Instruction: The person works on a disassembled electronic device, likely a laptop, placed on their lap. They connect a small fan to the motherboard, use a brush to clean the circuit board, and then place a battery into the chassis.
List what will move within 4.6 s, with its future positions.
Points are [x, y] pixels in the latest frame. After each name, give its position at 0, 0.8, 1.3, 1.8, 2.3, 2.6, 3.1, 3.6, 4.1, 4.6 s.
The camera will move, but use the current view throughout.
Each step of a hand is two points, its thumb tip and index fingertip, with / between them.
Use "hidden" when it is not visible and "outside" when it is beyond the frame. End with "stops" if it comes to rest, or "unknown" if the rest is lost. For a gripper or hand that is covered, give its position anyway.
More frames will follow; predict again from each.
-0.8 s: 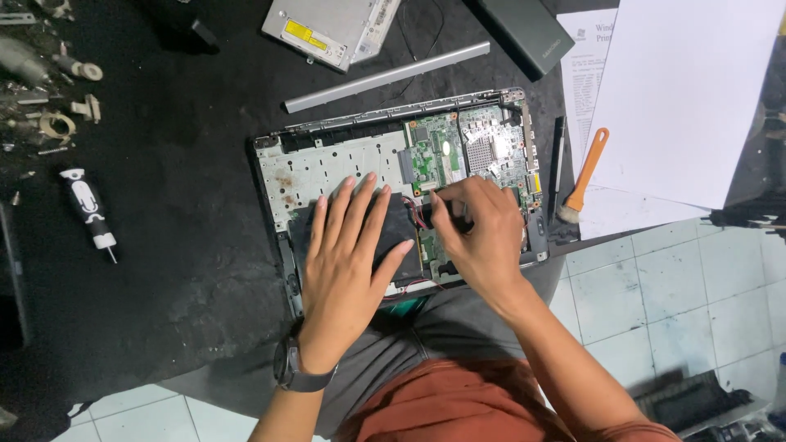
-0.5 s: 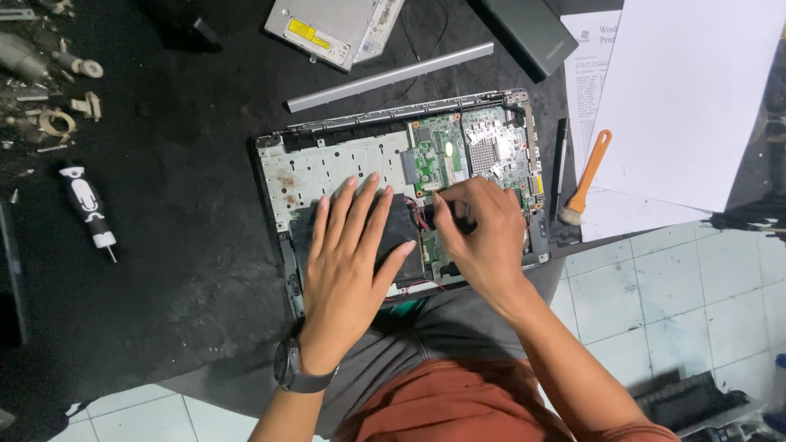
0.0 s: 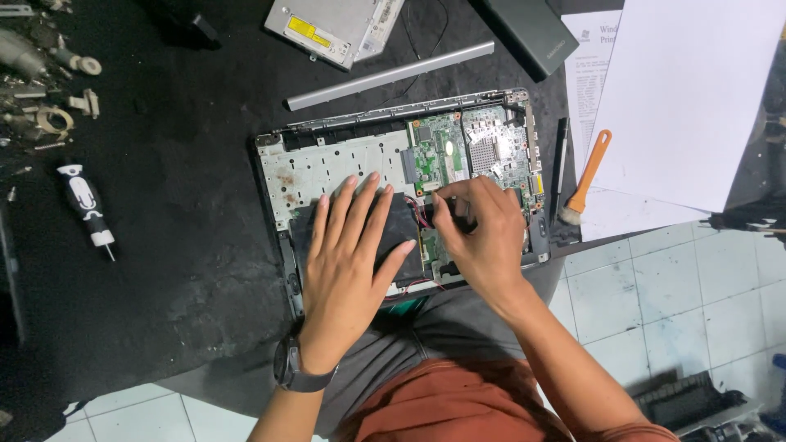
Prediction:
left hand: [413, 245]/[392, 186] [412, 244]/[392, 186] [412, 244]/[392, 187] [413, 243]/[393, 185] [413, 243]/[393, 185] [413, 243]/[393, 185] [413, 243]/[392, 184] [419, 193]/[419, 183] [417, 191]/[415, 190] [415, 194]/[412, 192]
right hand: [437, 196]/[440, 199] [438, 195]/[441, 200] [438, 195]/[441, 199] [437, 194]/[442, 194] [435, 195]/[441, 199] [435, 194]/[439, 199] [435, 191]/[440, 196] [453, 190]/[446, 183] [449, 186]/[446, 187] [447, 187]/[444, 189]

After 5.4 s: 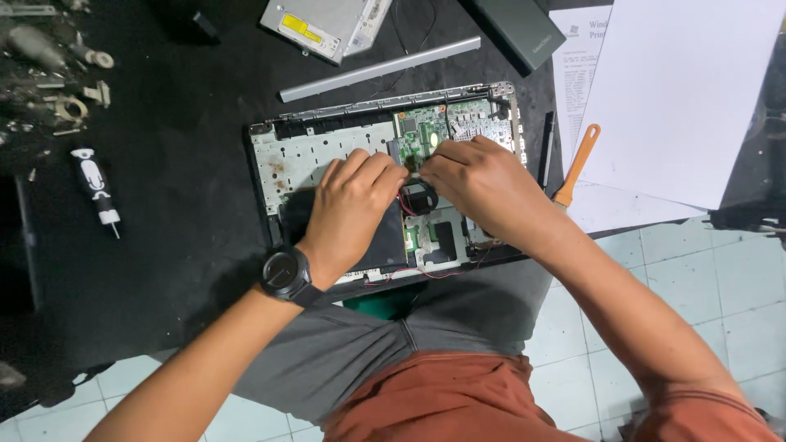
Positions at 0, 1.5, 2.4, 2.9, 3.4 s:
long silver hinge cover strip: [381, 69] [381, 69] [388, 65] outside [423, 161]
left hand: [399, 180]/[399, 178] [385, 236]/[368, 184] [384, 236]/[369, 187] [387, 232]/[371, 185] [380, 201]/[379, 168]
right hand: [432, 174]/[428, 177] [516, 194]/[508, 181] [438, 72]/[438, 57] [603, 81]/[606, 49] [451, 206]/[449, 186]

